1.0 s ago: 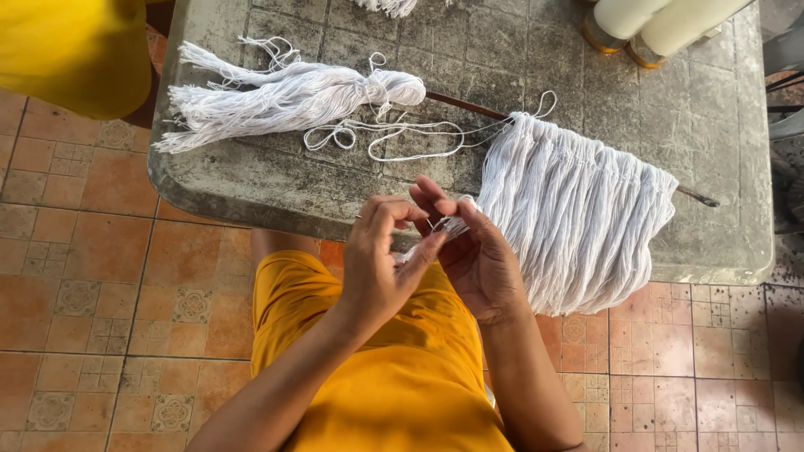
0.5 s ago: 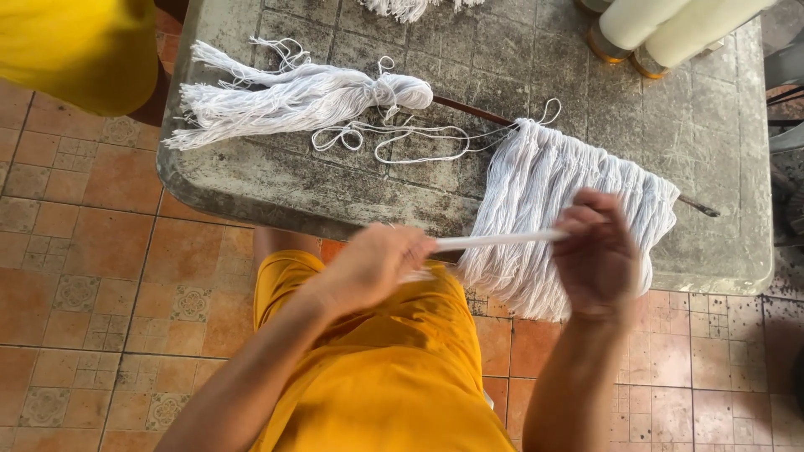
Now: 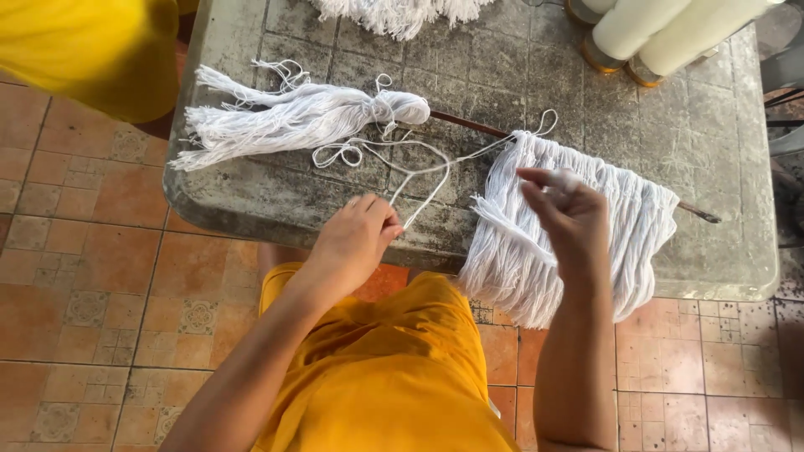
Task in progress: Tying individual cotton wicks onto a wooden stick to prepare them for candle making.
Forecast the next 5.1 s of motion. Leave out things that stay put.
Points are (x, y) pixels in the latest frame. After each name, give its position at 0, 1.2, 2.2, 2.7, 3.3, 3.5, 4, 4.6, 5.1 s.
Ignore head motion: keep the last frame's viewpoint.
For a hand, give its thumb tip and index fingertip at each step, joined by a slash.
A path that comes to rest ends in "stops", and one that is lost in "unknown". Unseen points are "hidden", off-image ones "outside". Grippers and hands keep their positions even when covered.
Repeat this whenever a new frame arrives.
small bunch of white cotton wicks: (528, 239) (498, 242) (547, 252) (562, 268) (487, 244) (487, 243) (480, 246) (567, 275) (545, 266)
single white cotton wick: (425, 176) (439, 252) (479, 195) (501, 207) hidden hidden hidden hidden hidden
single white cotton wick: (342, 153) (342, 153) (342, 153) (342, 153) (389, 218) (400, 222) (398, 202) (409, 197) (422, 199)
left hand: (398, 237)/(387, 234) (495, 238)/(489, 247) (334, 155)/(342, 170) (372, 146)/(377, 173) (368, 176)/(360, 175) (401, 198)/(398, 204) (445, 237)/(436, 233) (349, 174)/(350, 140) (375, 169)/(380, 146)
right hand: (525, 190)/(523, 180) (449, 256)/(448, 255) (630, 221)/(621, 217) (677, 250)/(673, 254) (467, 257)/(460, 255) (457, 247)/(453, 240) (449, 246)/(443, 245) (653, 239)/(647, 243) (558, 221)/(558, 230)

